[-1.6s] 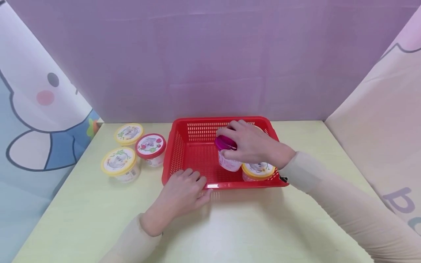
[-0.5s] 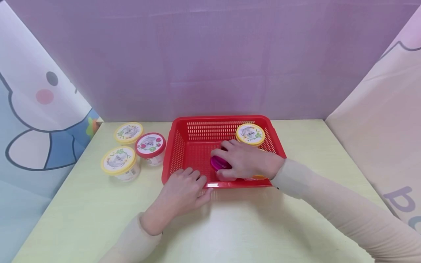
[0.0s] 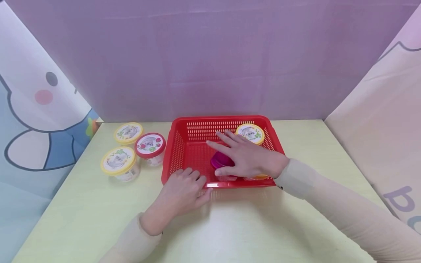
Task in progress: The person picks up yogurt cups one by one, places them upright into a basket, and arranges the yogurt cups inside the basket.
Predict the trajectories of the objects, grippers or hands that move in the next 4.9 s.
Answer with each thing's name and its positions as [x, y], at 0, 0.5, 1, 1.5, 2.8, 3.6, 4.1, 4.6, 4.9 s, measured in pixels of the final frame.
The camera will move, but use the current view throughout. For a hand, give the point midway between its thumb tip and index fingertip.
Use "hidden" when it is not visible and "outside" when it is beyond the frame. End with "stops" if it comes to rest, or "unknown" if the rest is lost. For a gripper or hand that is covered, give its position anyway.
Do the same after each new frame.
left hand: [205, 188] [205, 188] [204, 189] [204, 189] [203, 188] [203, 187] [191, 160] [170, 138] [163, 134]

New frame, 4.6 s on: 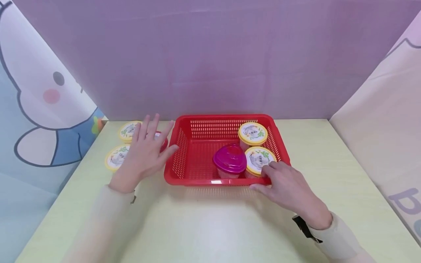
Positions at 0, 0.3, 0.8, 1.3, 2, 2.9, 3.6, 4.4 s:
yogurt cup with red-rimmed lid: [155, 147] [155, 147] [155, 147] [155, 147] [155, 147] [155, 147] [155, 140] [153, 131]
left hand: [172, 136] [166, 131] [162, 132] [167, 140] [167, 144] [167, 145] [165, 136] [162, 126]

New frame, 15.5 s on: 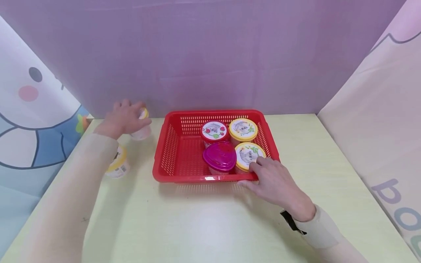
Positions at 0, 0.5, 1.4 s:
yogurt cup with yellow-rimmed lid: [136, 121] [145, 118] hidden

